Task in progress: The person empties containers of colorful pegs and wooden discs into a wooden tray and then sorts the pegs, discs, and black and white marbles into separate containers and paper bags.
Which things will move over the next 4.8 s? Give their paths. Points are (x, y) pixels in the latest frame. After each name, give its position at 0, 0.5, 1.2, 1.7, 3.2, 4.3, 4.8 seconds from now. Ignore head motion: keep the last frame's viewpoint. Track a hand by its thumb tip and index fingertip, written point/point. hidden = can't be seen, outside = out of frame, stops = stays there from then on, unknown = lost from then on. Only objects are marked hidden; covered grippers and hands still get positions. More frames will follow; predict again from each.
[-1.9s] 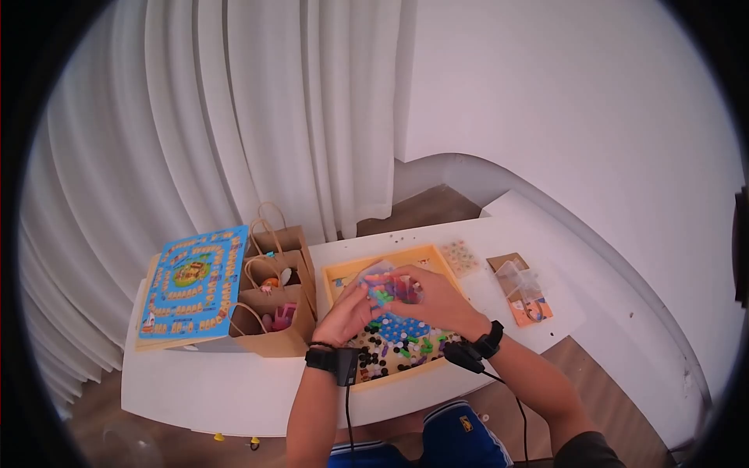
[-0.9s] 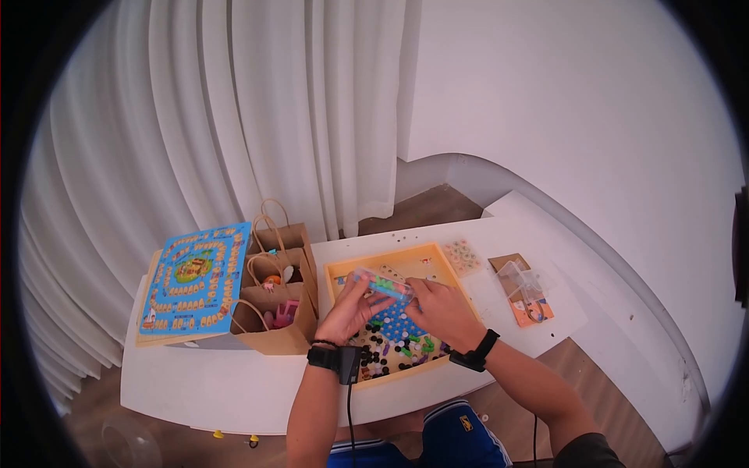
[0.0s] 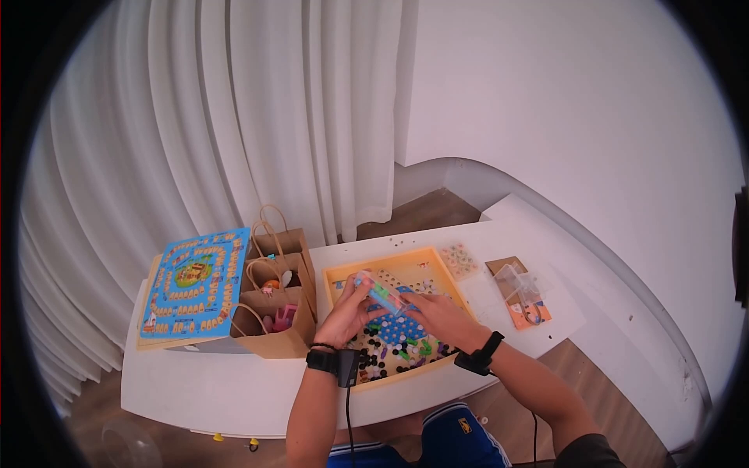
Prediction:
clear plastic peg box: (382, 292) (397, 290) (403, 282) (430, 297) (488, 279) hidden hidden
left hand: (365, 279)/(371, 274) (377, 289)/(375, 264) (380, 302)/(374, 264) (371, 289)/(376, 265) (366, 287)/(376, 275) stops
right hand: (408, 314)/(405, 296) (430, 299)/(423, 283) (444, 293)/(439, 275) (461, 277)/(462, 267) (482, 236)/(483, 227) (460, 266)/(468, 247) (449, 272)/(467, 245)

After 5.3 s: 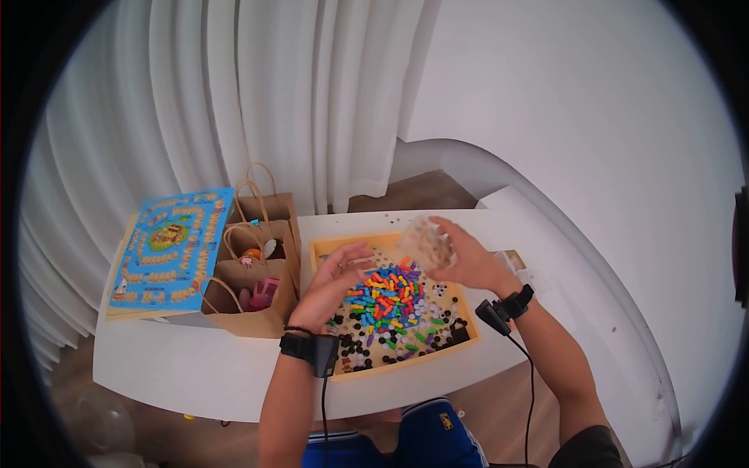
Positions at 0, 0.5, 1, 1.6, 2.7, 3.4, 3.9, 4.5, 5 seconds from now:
clear plastic box for wooden discs: (426, 245) (388, 279) (380, 290) (359, 284) (377, 278) (379, 273) (376, 277) (379, 282) (393, 280)
left hand: (364, 274)/(367, 245) (371, 286)/(373, 250) (358, 263)/(378, 254) (336, 247)/(363, 254) (355, 257)/(359, 261) (351, 257)/(366, 260) (351, 257)/(364, 262) (358, 260)/(367, 261) (380, 263)/(373, 254)
right hand: (430, 274)/(434, 218) (402, 315)/(390, 252) (397, 319)/(385, 263) (384, 316)/(375, 283) (400, 294)/(395, 272) (402, 288)/(401, 269) (404, 288)/(404, 272) (406, 300)/(400, 285) (426, 284)/(426, 277)

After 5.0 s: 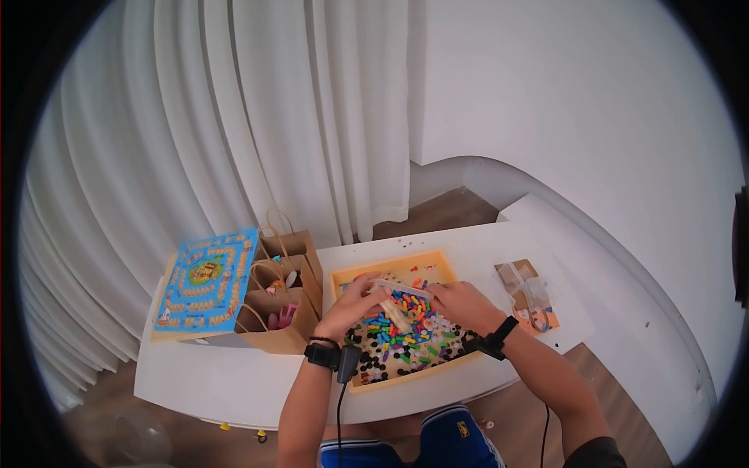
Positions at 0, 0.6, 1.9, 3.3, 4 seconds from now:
clear plastic box for wooden discs: (399, 300) (421, 292) (567, 252) (558, 283) (562, 285)
left hand: (385, 286)/(384, 278) (400, 304)/(396, 277) (400, 355)/(413, 320) (407, 327)/(414, 310) (260, 304)/(266, 291)
right hand: (432, 301)/(433, 295) (459, 299)/(460, 296) (575, 256)/(571, 247) (573, 287)/(566, 274) (574, 285)/(570, 272)

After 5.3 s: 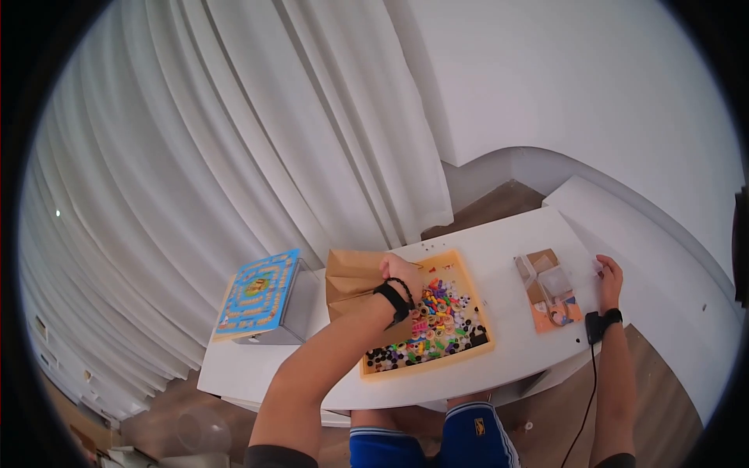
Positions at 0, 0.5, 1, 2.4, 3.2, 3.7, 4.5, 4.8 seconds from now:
bunch of three brown paper bags: (364, 295) (363, 311) (375, 311) (373, 316) (371, 308) (371, 304) (363, 315) (360, 315)
left hand: (401, 291)/(399, 289) (398, 298)/(395, 295) (421, 283)/(414, 282) (382, 252)/(383, 251) (335, 271)/(339, 266) (332, 271)/(335, 270) (326, 293)/(331, 292) (325, 288)/(328, 290)
right hand: (605, 267)/(598, 257) (605, 269)/(598, 257) (605, 269)/(597, 257) (476, 314)/(462, 296) (371, 362)/(364, 316) (384, 327)/(381, 311) (372, 349)/(365, 316) (373, 351)/(362, 310)

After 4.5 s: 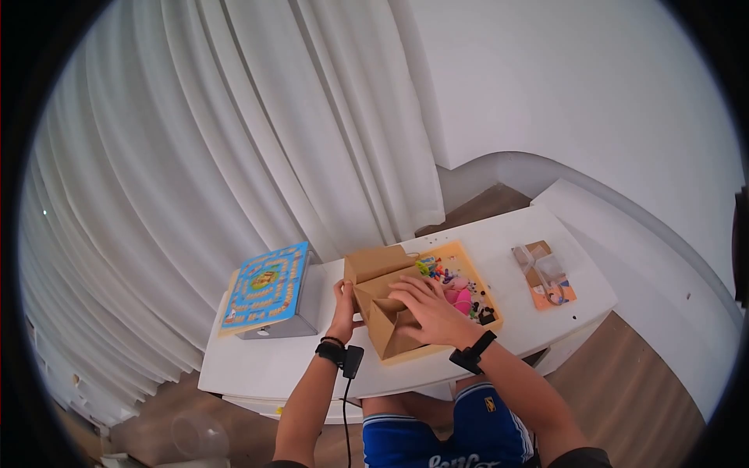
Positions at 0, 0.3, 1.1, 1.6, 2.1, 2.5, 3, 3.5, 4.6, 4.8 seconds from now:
bunch of three brown paper bags: (386, 298) (382, 299) (373, 273) (373, 272) (372, 273) (374, 275) (379, 269) (380, 270) (357, 323) (355, 329)
left hand: (346, 280)/(347, 281) (344, 276)/(343, 280) (344, 245)/(338, 245) (338, 243)/(334, 243) (333, 243)/(332, 241) (337, 247)/(337, 246) (339, 238)/(340, 238) (337, 241)/(343, 239) (327, 321)/(338, 299) (328, 326)/(339, 308)
right hand: (400, 327)/(395, 296) (399, 331)/(391, 291) (392, 306)/(391, 264) (383, 309)/(384, 267) (380, 313)/(381, 269) (382, 315)/(383, 273) (386, 310)/(386, 268) (390, 310)/(384, 269) (395, 292)/(392, 278) (356, 347)/(349, 312)

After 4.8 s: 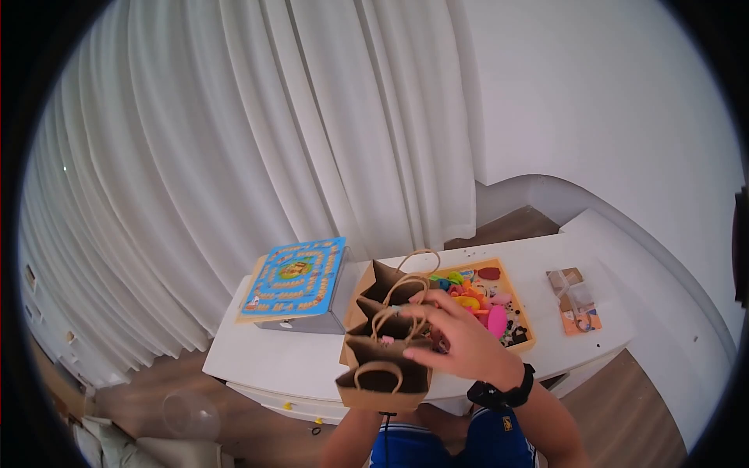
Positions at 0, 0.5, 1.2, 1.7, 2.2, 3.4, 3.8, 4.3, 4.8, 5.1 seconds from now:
bunch of three brown paper bags: (389, 333) (382, 371) (375, 296) (365, 295) stops
left hand: (359, 327)/(373, 309) (363, 349)/(372, 336) (337, 337)/(339, 342) (341, 340)/(340, 348) (342, 339)/(342, 352) (407, 349)/(406, 348) (407, 348)/(406, 349) (408, 350)/(408, 350) (412, 355)/(420, 349) (412, 352)/(418, 348)
right hand: (411, 352)/(408, 315) (397, 384)/(399, 372) (383, 284)/(384, 279) (392, 288)/(396, 274) (487, 359)/(485, 333) (529, 303)/(531, 287) (537, 313)/(540, 290) (522, 282)/(520, 268) (524, 265)/(514, 264) (520, 269)/(513, 270)

